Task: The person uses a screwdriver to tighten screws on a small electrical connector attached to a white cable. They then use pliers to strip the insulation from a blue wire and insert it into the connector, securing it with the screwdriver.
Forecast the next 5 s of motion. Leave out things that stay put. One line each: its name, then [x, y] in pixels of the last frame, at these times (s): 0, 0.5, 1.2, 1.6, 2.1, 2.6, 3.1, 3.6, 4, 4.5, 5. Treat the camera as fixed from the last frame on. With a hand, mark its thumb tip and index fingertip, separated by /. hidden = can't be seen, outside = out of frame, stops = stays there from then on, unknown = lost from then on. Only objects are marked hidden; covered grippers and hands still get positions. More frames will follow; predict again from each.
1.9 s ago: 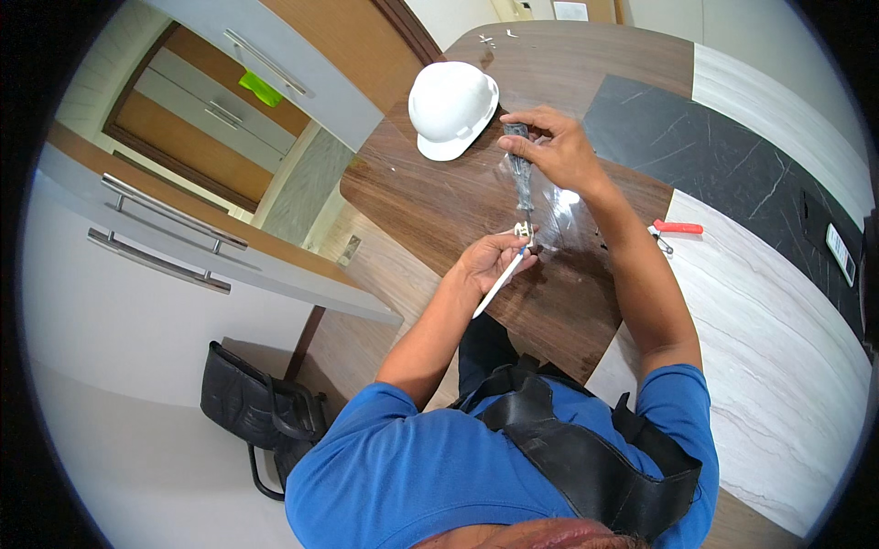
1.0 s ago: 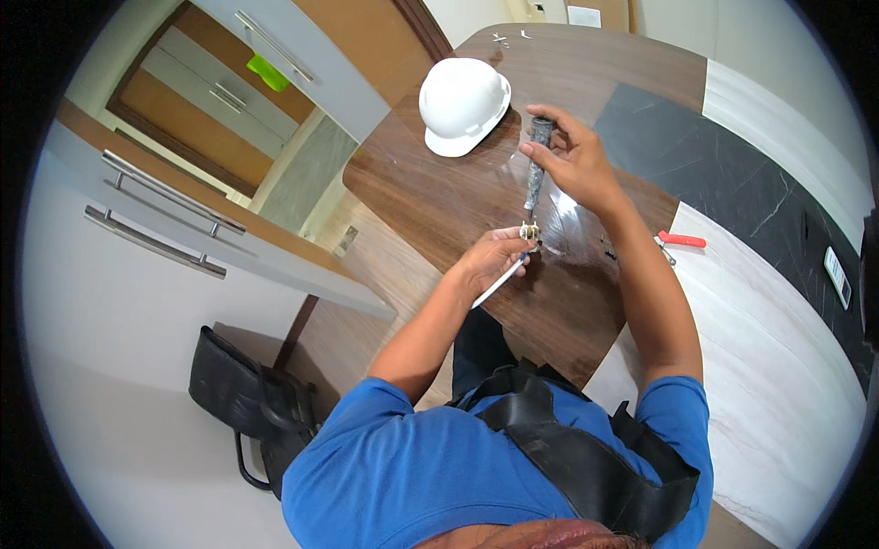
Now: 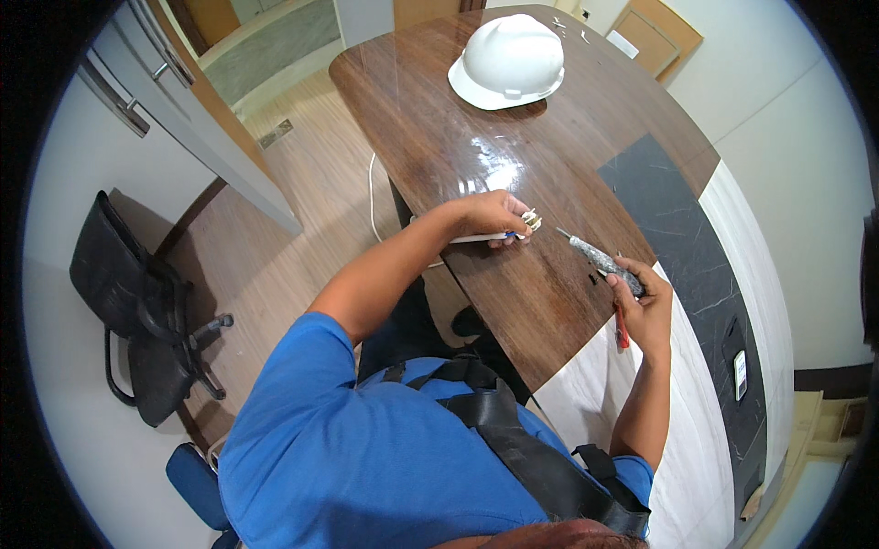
gray-handled screwdriver: [599, 259] [592, 246] [588, 240] [584, 232] [583, 225] [576, 227] [576, 215] stops
right hand: [609, 279]/[616, 262] [607, 261]/[611, 246] [600, 251]/[605, 238] [601, 219]/[611, 243] [600, 226]/[606, 230] [594, 229]/[604, 226] [596, 231]/[602, 213] [595, 228]/[606, 211] [591, 226]/[605, 209] [586, 222]/[602, 207] [594, 221]/[603, 208]

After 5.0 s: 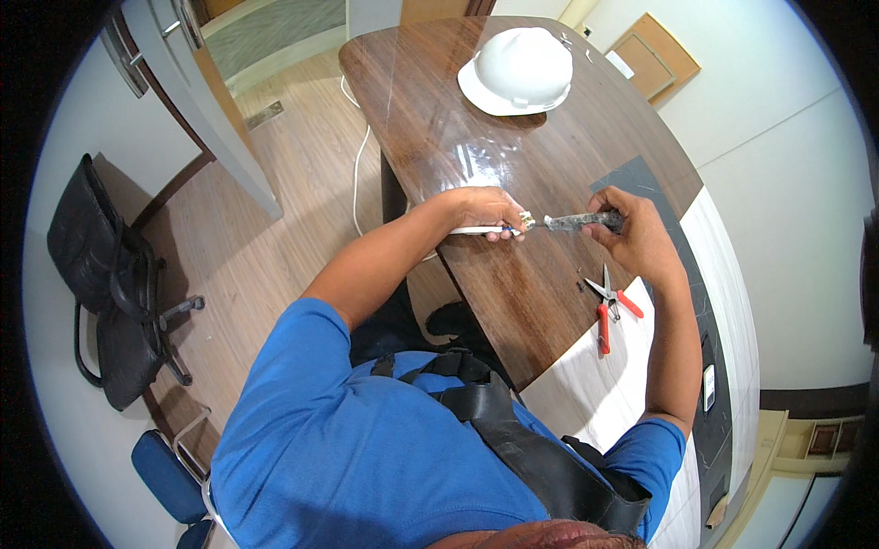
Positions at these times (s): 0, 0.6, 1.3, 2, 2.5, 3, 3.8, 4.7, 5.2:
small white plug connector: [526, 220] [526, 220] [502, 174] [517, 160] [511, 157] [507, 151] [498, 153] [497, 170] [501, 171]
white electrical cable: [472, 231] [472, 230] [461, 213] [470, 238] [475, 266] [486, 285] [486, 286] [504, 302] [502, 301]
left hand: [522, 229]/[524, 234] [522, 231]/[524, 235] [505, 181]/[511, 180] [527, 166]/[525, 162] [517, 174]/[520, 151] [501, 156]/[511, 133] [503, 170]/[503, 136] [501, 187]/[502, 146] [499, 182]/[505, 148]
right hand: [589, 231]/[599, 219] [586, 224]/[594, 209] [584, 225]/[586, 209] [491, 214]/[491, 212] [506, 214]/[506, 191] [532, 204]/[504, 193] [529, 198]/[517, 177] [522, 200]/[515, 189] [528, 202]/[528, 187]

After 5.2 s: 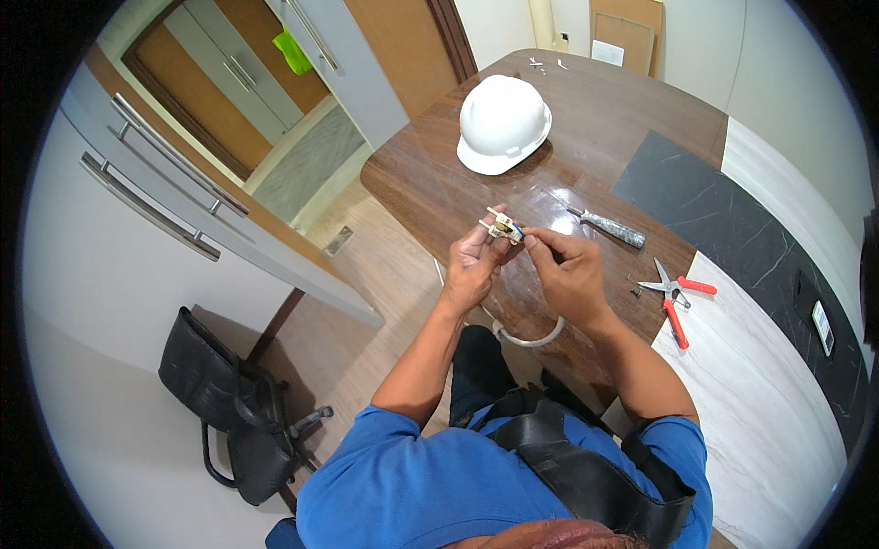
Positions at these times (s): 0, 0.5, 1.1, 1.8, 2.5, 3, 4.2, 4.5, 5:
small white plug connector: [504, 228] [507, 224] [511, 223] [509, 222] [512, 221] [515, 220] [526, 221] [523, 231] [544, 239]
white electrical cable: [547, 339] [541, 337] [541, 338] [544, 342] [551, 337] [544, 332] [547, 332] [527, 304] [533, 293]
left hand: [502, 238]/[502, 205] [505, 231]/[510, 203] [502, 226]/[515, 209] [509, 234]/[512, 207] [519, 237]/[507, 203] [521, 237]/[511, 198] [531, 236]/[529, 202] [532, 241]/[532, 222] [552, 247]/[548, 236]
right hand: [528, 245]/[526, 231] [532, 246]/[530, 234] [532, 238]/[527, 230] [533, 241]/[530, 228] [538, 240]/[534, 225] [540, 237]/[538, 227] [550, 238]/[547, 228] [559, 241]/[557, 226] [623, 228]/[630, 211]

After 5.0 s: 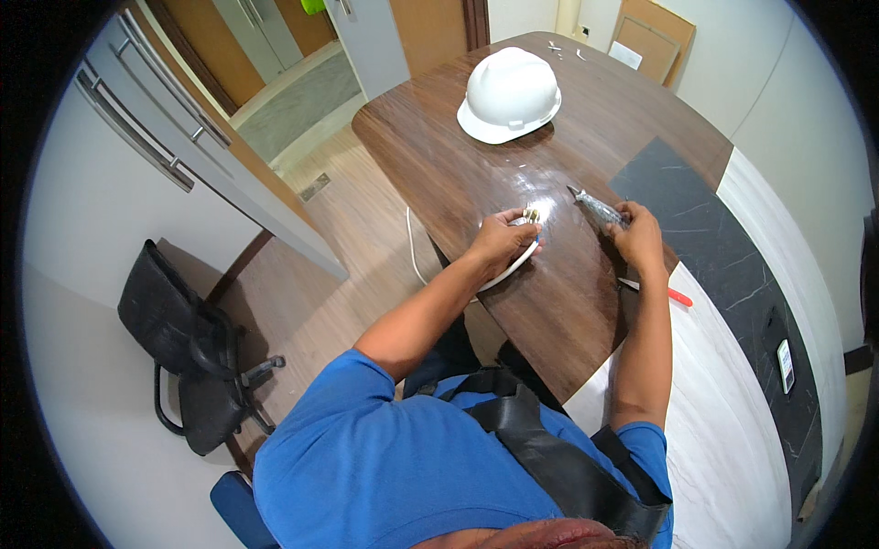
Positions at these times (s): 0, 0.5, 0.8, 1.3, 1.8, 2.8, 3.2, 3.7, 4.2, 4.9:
gray-handled screwdriver: [600, 209] [608, 192] [596, 198] [591, 198] [585, 197] stops
right hand: [611, 223]/[621, 208] [630, 179]/[642, 160] [613, 182]/[627, 158] [604, 186]/[619, 160] [600, 188]/[611, 159] [593, 188]/[602, 157] [591, 181]/[601, 152] stops

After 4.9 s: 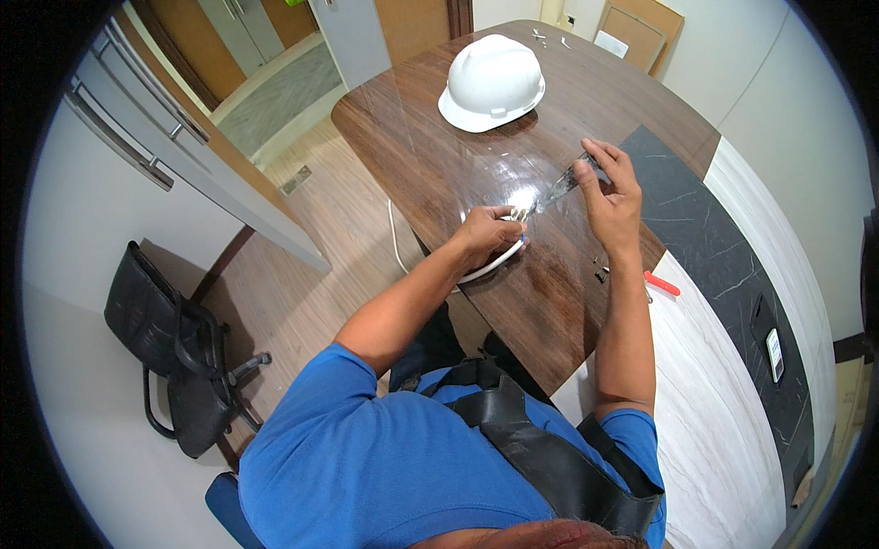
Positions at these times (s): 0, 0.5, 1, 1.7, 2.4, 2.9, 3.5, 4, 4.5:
gray-handled screwdriver: [563, 184] [564, 185] [564, 184] [565, 185] [583, 184] [565, 189] [570, 194] stops
small white plug connector: [519, 215] [520, 215] [520, 215] [519, 214] [509, 209] [499, 195] [490, 192] [494, 190] [496, 186]
left hand: [524, 227]/[514, 212] [523, 227]/[514, 212] [524, 227]/[516, 212] [523, 226]/[518, 213] [519, 217]/[519, 206] [507, 206]/[504, 189] [496, 201]/[493, 187] stops
right hand: [582, 167]/[587, 140] [585, 168]/[584, 144] [582, 166]/[586, 143] [586, 169]/[588, 143] [596, 179]/[611, 179] [575, 207]/[588, 199] [506, 213]/[496, 219] [517, 201]/[510, 208] [521, 197]/[514, 206]

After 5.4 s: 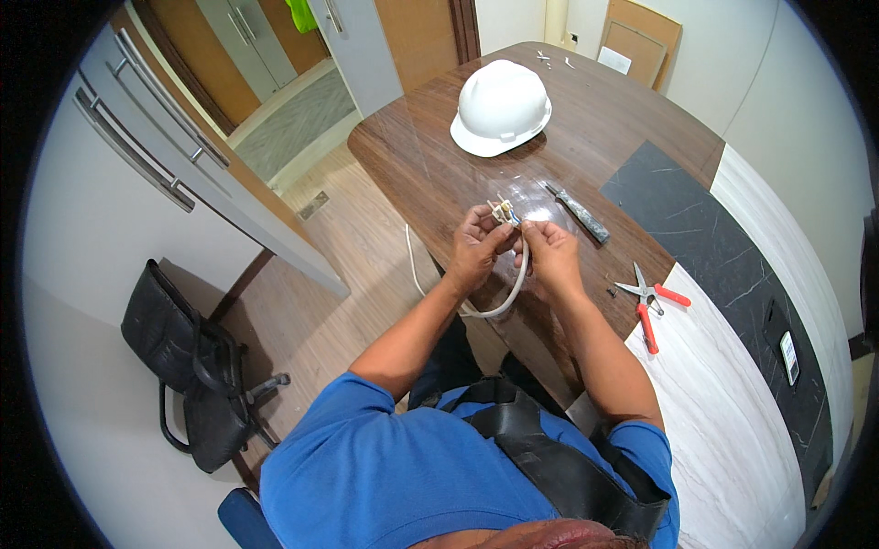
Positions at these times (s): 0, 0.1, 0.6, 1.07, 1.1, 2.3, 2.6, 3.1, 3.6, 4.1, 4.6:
small white plug connector: [503, 211] [504, 215] [506, 216] [511, 217] [511, 218] [514, 218] [524, 225] stops
red-handled pliers: [647, 298] [647, 298] [647, 298] [647, 298] [647, 298] [647, 298] [647, 298] [647, 298] [647, 298] [654, 296] [569, 297]
left hand: [506, 225]/[501, 207] [505, 228]/[502, 209] [496, 224]/[502, 208] [495, 217]/[506, 210] [495, 217]/[507, 210] [513, 206]/[514, 204] [528, 215]/[525, 211] [522, 208]/[513, 194] [541, 276]/[545, 273] [544, 276]/[544, 288] [544, 289]/[544, 299]
right hand: [523, 222]/[518, 230] [521, 224]/[516, 232] [519, 232]/[510, 243] [524, 229]/[518, 241] [523, 229]/[518, 242] [529, 236]/[527, 255] [538, 248]/[539, 267] [544, 259]/[546, 277] [612, 302]/[641, 266] [653, 323]/[664, 292] [566, 322]/[562, 307]

